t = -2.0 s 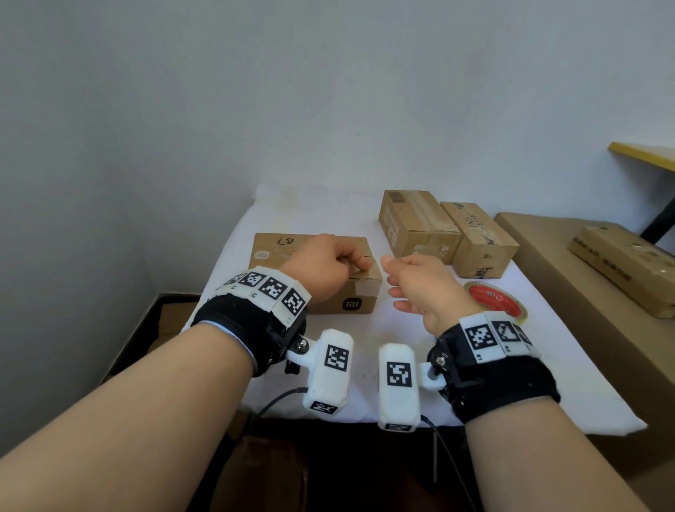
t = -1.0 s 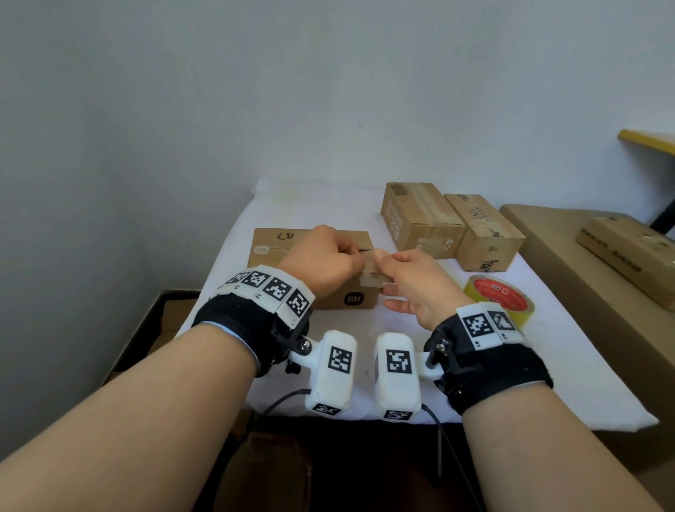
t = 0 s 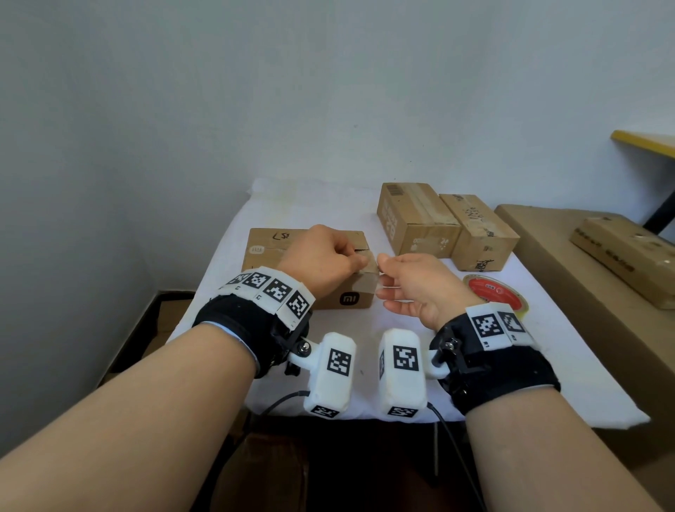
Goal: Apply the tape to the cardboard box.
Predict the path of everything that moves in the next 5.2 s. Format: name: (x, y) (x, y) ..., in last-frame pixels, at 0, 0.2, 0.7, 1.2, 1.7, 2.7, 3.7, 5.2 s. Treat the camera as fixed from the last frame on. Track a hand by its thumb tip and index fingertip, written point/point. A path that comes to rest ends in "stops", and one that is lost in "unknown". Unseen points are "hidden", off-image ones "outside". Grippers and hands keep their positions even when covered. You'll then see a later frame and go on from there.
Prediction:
left hand: (365, 256)/(351, 269) (372, 254)/(353, 267) (372, 258)/(351, 264) (370, 261)/(357, 261) (367, 263)/(361, 262) (369, 264)/(362, 263) (361, 270)/(361, 266) (349, 282)/(360, 265)
right hand: (378, 255)/(376, 270) (378, 256)/(376, 270) (379, 251)/(378, 266) (378, 254)/(376, 268) (369, 258)/(374, 267) (368, 260)/(381, 259) (365, 271)/(382, 257) (354, 285)/(377, 260)

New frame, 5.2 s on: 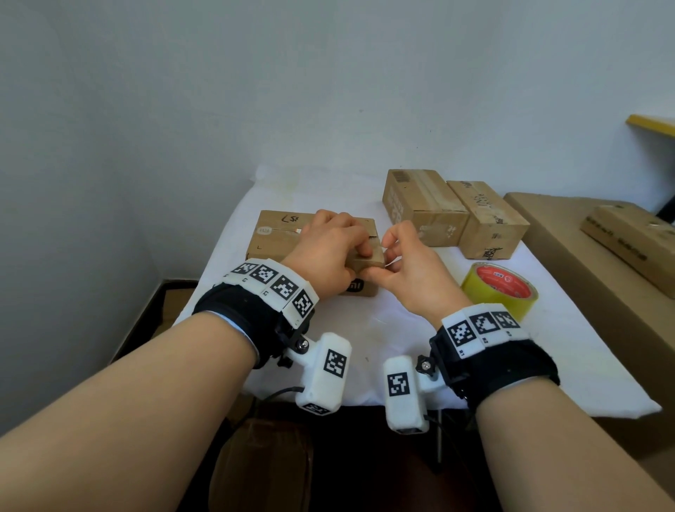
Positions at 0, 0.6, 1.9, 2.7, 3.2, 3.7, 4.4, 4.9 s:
right hand: (359, 272)/(382, 246) (377, 279)/(387, 244) (378, 264)/(385, 266) (379, 251)/(374, 269) (380, 257)/(380, 272) (382, 245)/(380, 273) (375, 256)/(378, 275) (387, 244)/(379, 275)

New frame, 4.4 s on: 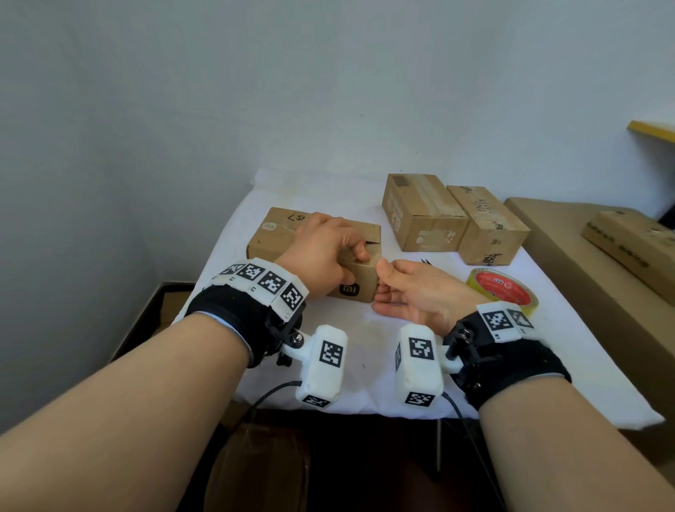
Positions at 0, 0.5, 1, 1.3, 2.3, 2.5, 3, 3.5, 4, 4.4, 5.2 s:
yellow tape roll with red core: (502, 293) (502, 293) (502, 293) (502, 293) (505, 305) (503, 302) (439, 249) (409, 235) (429, 241) (433, 240) (415, 243)
left hand: (353, 279)/(364, 256) (352, 277)/(364, 252) (350, 269)/(350, 232) (347, 266)/(353, 232) (363, 263)/(367, 230) (372, 262)/(377, 230) (404, 260)/(397, 217) (397, 248)/(376, 203) (416, 241)/(398, 208) (401, 233)/(408, 214) (384, 225)/(393, 226)
right hand: (374, 261)/(377, 280) (386, 250)/(378, 280) (387, 255)/(386, 275) (405, 255)/(405, 272) (488, 259)/(506, 284) (472, 297)/(497, 300) (441, 246)/(441, 249) (416, 231)/(413, 236) (433, 207)/(420, 224) (440, 204)/(419, 221) (408, 256)/(412, 218)

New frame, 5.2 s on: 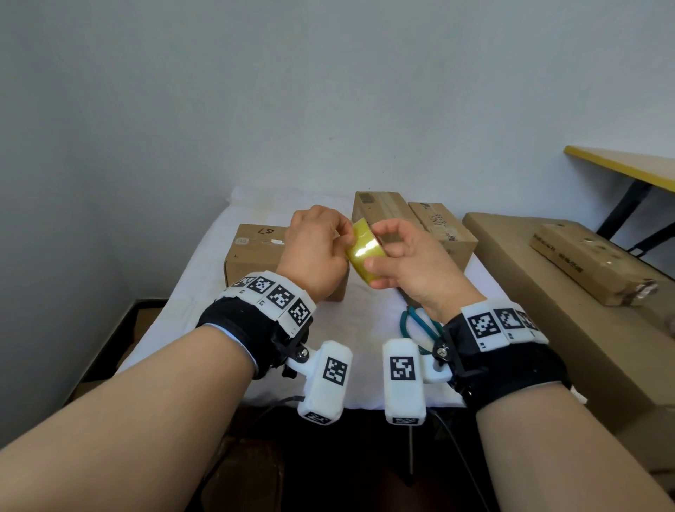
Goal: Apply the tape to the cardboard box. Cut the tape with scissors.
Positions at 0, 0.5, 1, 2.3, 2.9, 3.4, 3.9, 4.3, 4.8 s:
yellow tape roll with red core: (367, 252) (382, 264) (380, 272) (277, 259) (287, 298) (331, 309) (325, 296) (300, 296) (267, 297)
teal-handled scissors: (413, 310) (413, 310) (413, 310) (413, 310) (413, 310) (414, 308) (418, 307) (388, 266) (338, 281)
left hand: (344, 238)/(351, 238) (363, 240)/(369, 238) (383, 264)/(369, 244) (272, 221)/(262, 219) (292, 264)/(283, 259) (334, 278)/(327, 273) (322, 266)/(317, 263) (297, 259)/(291, 256) (268, 257)/(263, 254)
right hand: (365, 265)/(368, 231) (378, 254)/(380, 245) (381, 240)/(375, 245) (343, 268)/(335, 266) (380, 274)/(366, 275) (420, 313)/(430, 314) (430, 315)/(443, 315) (371, 291)/(389, 258) (334, 321)/(346, 266)

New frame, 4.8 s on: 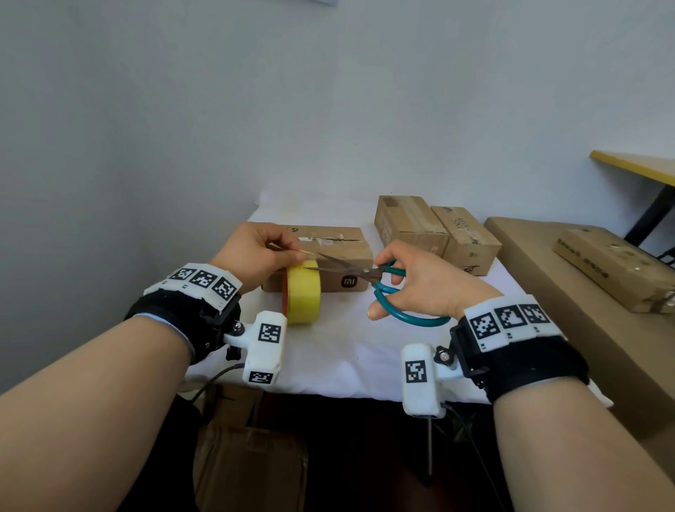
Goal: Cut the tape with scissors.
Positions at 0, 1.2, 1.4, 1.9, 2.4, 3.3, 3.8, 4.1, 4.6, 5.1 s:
yellow tape roll with red core: (302, 292) (283, 293) (280, 292) (277, 291) (283, 294) (279, 290) (285, 293) (287, 293) (292, 288) (312, 291)
teal-handled scissors: (376, 277) (336, 273) (334, 273) (325, 270) (324, 274) (320, 271) (326, 273) (338, 272) (417, 252) (414, 308)
strip of clear tape: hidden hidden hidden hidden hidden hidden hidden hidden (310, 248) (332, 253)
left hand: (302, 256)/(297, 253) (299, 251)/(300, 254) (299, 250)/(299, 253) (285, 241)/(287, 248) (285, 246)/(288, 252) (286, 242)/(288, 246) (291, 245)/(292, 249) (294, 244)/(296, 248) (299, 244)/(304, 253) (325, 247)/(333, 257)
right hand: (364, 316)/(374, 265) (332, 308)/(349, 269) (327, 307)/(347, 270) (315, 304)/(340, 269) (314, 309)/(342, 274) (307, 308)/(337, 270) (314, 311)/(343, 273) (323, 312)/(344, 264) (413, 273)/(434, 261) (379, 275)/(407, 293)

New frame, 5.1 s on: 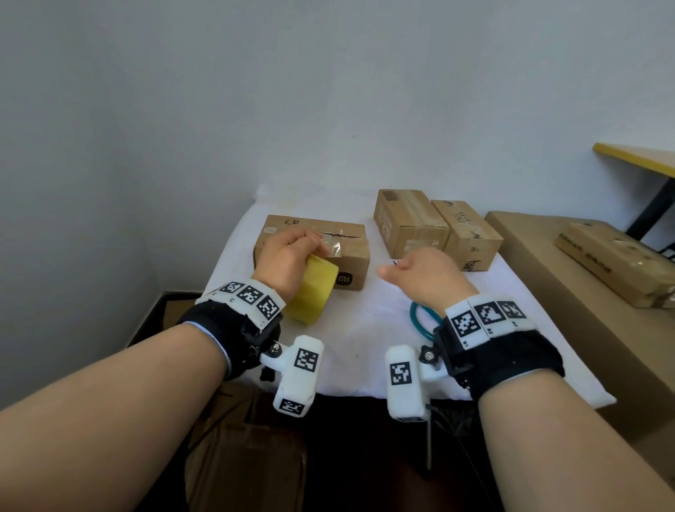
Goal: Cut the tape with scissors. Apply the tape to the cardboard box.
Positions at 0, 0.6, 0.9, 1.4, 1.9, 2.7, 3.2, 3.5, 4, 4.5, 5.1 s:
cardboard box with Mi logo: (313, 251) (313, 251) (313, 251) (313, 251) (313, 251) (322, 251) (324, 260) stops
yellow tape roll with red core: (311, 289) (337, 289) (339, 284) (435, 295) (429, 297) stops
strip of clear tape: (331, 248) (341, 245) (325, 227) (320, 240) (341, 264) (367, 232) (375, 226) (367, 236) (353, 250) (356, 253) (356, 255)
left hand: (324, 242)/(332, 252) (331, 245)/(330, 254) (317, 231)/(317, 237) (293, 215)/(315, 242) (317, 218)/(341, 260) (307, 235)/(310, 216) (309, 242)/(316, 228) (325, 242)/(345, 215) (313, 252)/(353, 235) (332, 249)/(355, 239) (332, 257)/(360, 247)
right hand: (379, 270)/(408, 289) (335, 273)/(341, 278) (336, 275)/(346, 277) (426, 287)/(440, 293) (344, 259)/(355, 261) (378, 234)/(377, 235) (378, 232)/(381, 232) (370, 246)/(374, 254) (357, 262)/(362, 269) (356, 266)/(362, 275) (358, 270)/(361, 277)

